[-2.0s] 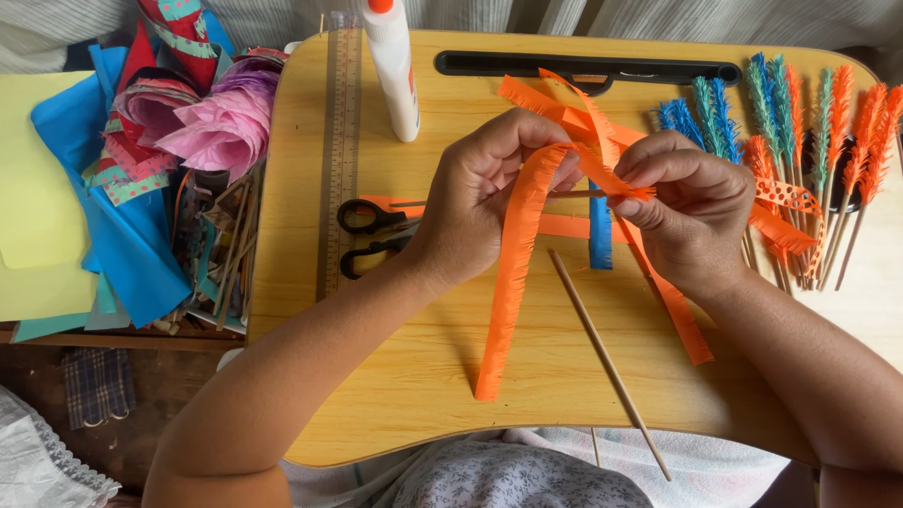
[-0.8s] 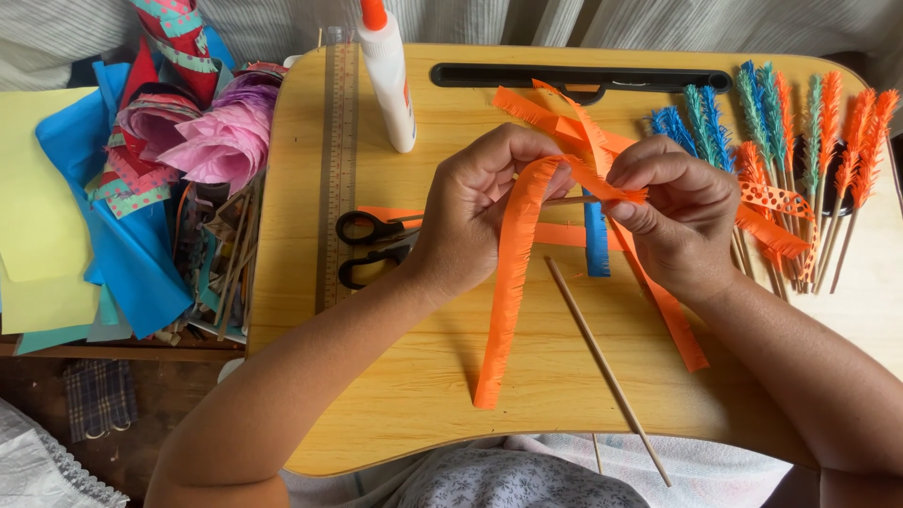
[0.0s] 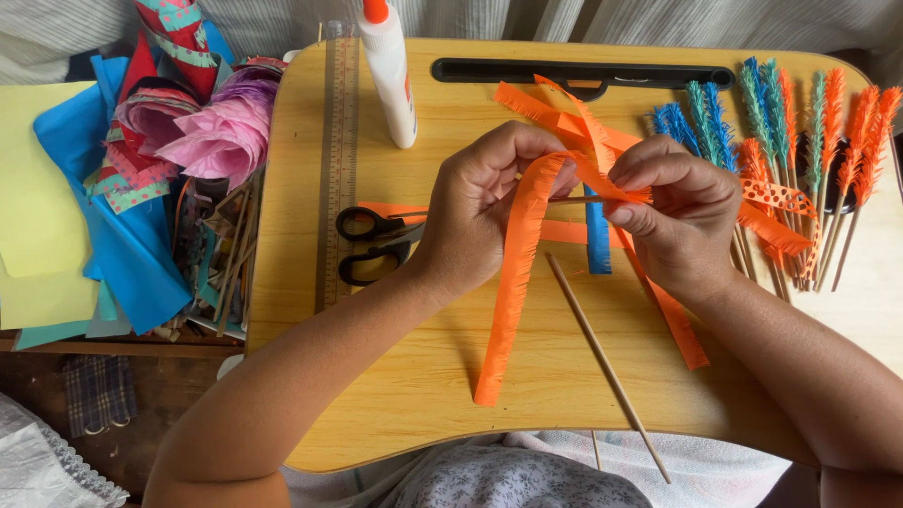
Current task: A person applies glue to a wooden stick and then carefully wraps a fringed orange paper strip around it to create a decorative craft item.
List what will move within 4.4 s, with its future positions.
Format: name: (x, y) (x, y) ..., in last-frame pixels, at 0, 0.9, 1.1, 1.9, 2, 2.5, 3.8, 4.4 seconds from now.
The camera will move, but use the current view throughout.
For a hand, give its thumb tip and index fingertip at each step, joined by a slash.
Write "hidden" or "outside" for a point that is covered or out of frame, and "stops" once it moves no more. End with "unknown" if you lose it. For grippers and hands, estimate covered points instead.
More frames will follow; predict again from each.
thin wooden stick: (557, 200) (579, 195) (582, 198) (658, 165) (671, 156) (675, 150) (700, 110) (689, 108)
fringed orange paper strip: (523, 229) (525, 239) (525, 241) (608, 155) (611, 152) (609, 152) (748, 217) (732, 182)
left hand: (567, 173)/(567, 174) (568, 189)/(570, 179) (568, 192)/(571, 180) (669, 84)/(676, 88) (675, 76)/(679, 86) (681, 71)/(693, 78) (716, 225)/(768, 221) (706, 211)/(723, 201)
right hand: (609, 215)/(626, 185) (618, 205)/(667, 117) (622, 207)/(677, 122) (736, 124)/(791, 3) (743, 113)/(790, 7) (746, 101)/(832, 2) (874, 55)/outside (875, 45)/outside

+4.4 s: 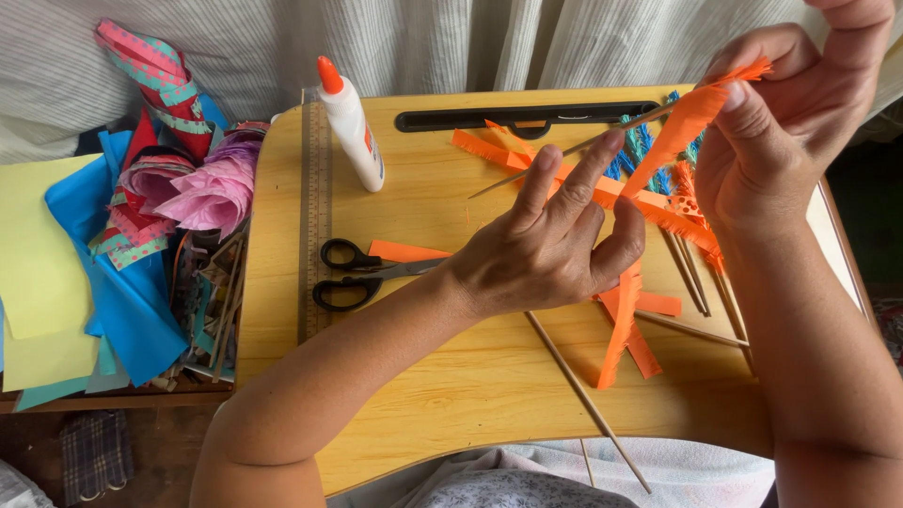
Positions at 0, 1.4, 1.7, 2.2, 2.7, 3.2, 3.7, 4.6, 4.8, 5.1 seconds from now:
thin wooden stick: (595, 140) (659, 145) (646, 163) (572, 195) (539, 173) (537, 177) (534, 174) (523, 170) (516, 168) (516, 164)
fringed orange paper strip: (631, 198) (662, 218) (661, 229) (617, 252) (565, 214) (563, 220) stops
left hand: (606, 222)/(622, 213) (600, 236)/(577, 237) (559, 207)/(561, 174) (508, 229)/(518, 240) (480, 210)/(480, 221) (478, 212)/(482, 221) (479, 210)/(481, 218) (469, 198)/(471, 208) stops
right hand: (718, 82)/outside (749, 108)/outside (753, 133)/outside (674, 156)/(709, 16) (655, 137)/(680, 30) (624, 142)/(687, 21) (621, 138)/(699, 11) (609, 138)/(734, 6) (601, 153)/(736, 9) (590, 148)/(698, 15)

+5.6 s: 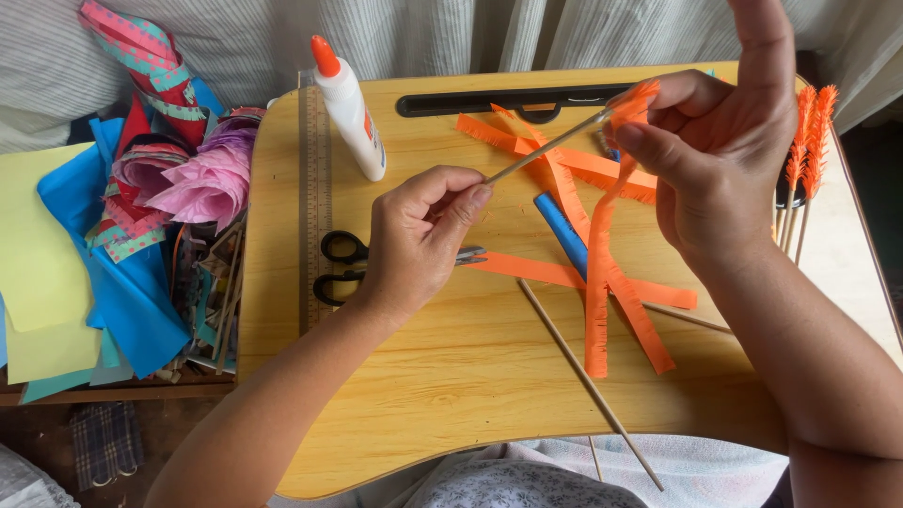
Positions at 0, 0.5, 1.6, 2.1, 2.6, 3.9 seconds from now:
right hand: (616, 129)/outside (621, 120)/outside (610, 125)/(677, 6) (612, 124)/outside (609, 126)/outside (595, 128)/(703, 6)

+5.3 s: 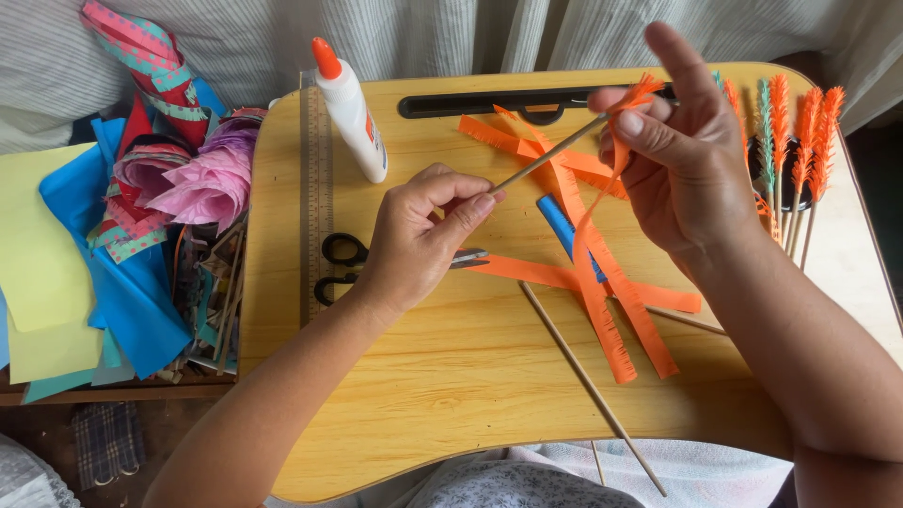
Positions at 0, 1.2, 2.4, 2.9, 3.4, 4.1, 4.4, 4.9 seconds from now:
fringed orange paper strip: (581, 234) (624, 237) (616, 233) (623, 233) (628, 231) (622, 228) (616, 232) (590, 228)
left hand: (493, 200)/(499, 201) (493, 200)/(492, 210) (487, 198)/(486, 199) (485, 197)/(485, 200) (486, 196)/(498, 203) (484, 194)/(490, 208) (485, 196)/(485, 204) (484, 195)/(480, 200)
right hand: (620, 121)/(657, 27) (602, 130)/outside (595, 135)/(705, 12) (592, 130)/(718, 13) (608, 134)/(723, 1) (610, 118)/(731, 0) (603, 124)/(728, 6) (603, 136)/(696, 18)

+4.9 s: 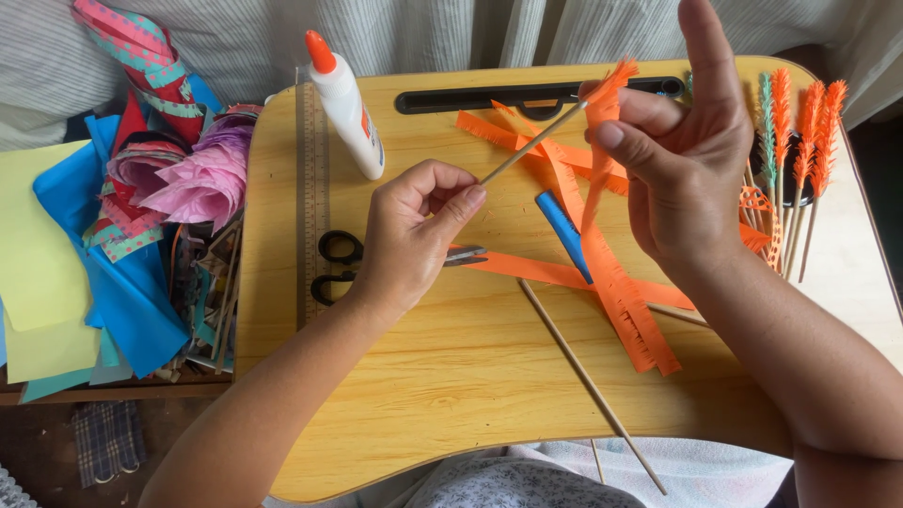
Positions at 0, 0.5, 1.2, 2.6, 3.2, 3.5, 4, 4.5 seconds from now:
thin wooden stick: (519, 152) (522, 156) (520, 156) (523, 162) (524, 164) (530, 159) (529, 158) (536, 162)
left hand: (482, 192)/(478, 197) (480, 192)/(495, 195) (483, 194)/(481, 203) (490, 201)/(483, 198) (496, 202)/(489, 209) (488, 195)/(509, 200) (494, 199)/(499, 200) (491, 196)/(510, 194)
right hand: (603, 131)/(698, 10) (595, 129)/(718, 2) (587, 129)/(717, 7) (586, 135)/(711, 11) (588, 138)/(700, 6) (588, 132)/outside stops

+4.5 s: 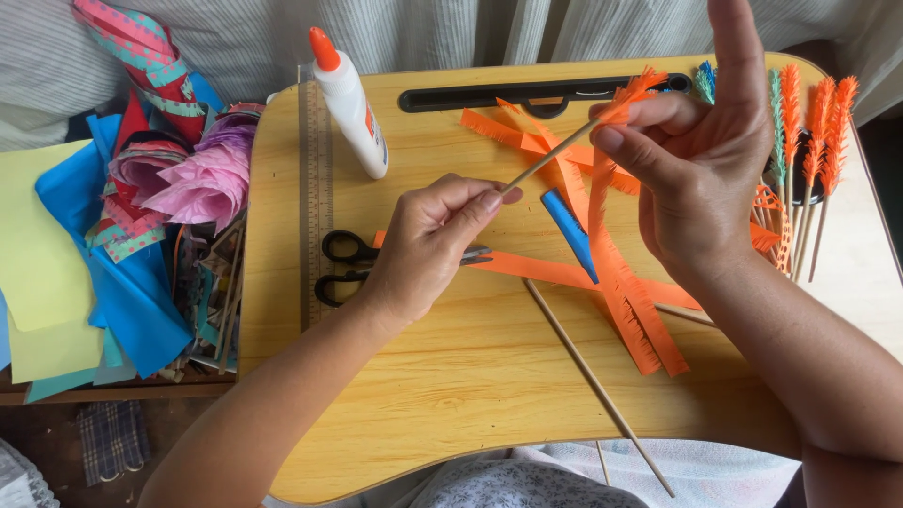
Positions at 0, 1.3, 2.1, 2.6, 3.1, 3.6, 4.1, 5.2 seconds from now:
thin wooden stick: (542, 162) (528, 164) (521, 160) (527, 156) (526, 150) (520, 150) (527, 160) (535, 169)
fringed orange paper strip: (598, 233) (588, 229) (567, 238) (581, 243) (592, 239) (602, 245) (605, 243) (622, 247)
left hand: (496, 197)/(515, 195) (496, 200)/(498, 201) (487, 193)/(488, 185) (483, 190)/(495, 194) (479, 187)/(495, 192) (473, 180)/(482, 193) (484, 188)/(490, 197) (498, 200)/(496, 199)
right hand: (596, 133)/(725, 1) (586, 142)/(675, 7) (580, 146)/(663, 23) (594, 145)/(662, 19) (601, 142)/(663, 19) (596, 142)/(661, 19) (599, 129)/(678, 22) (603, 137)/(707, 16)

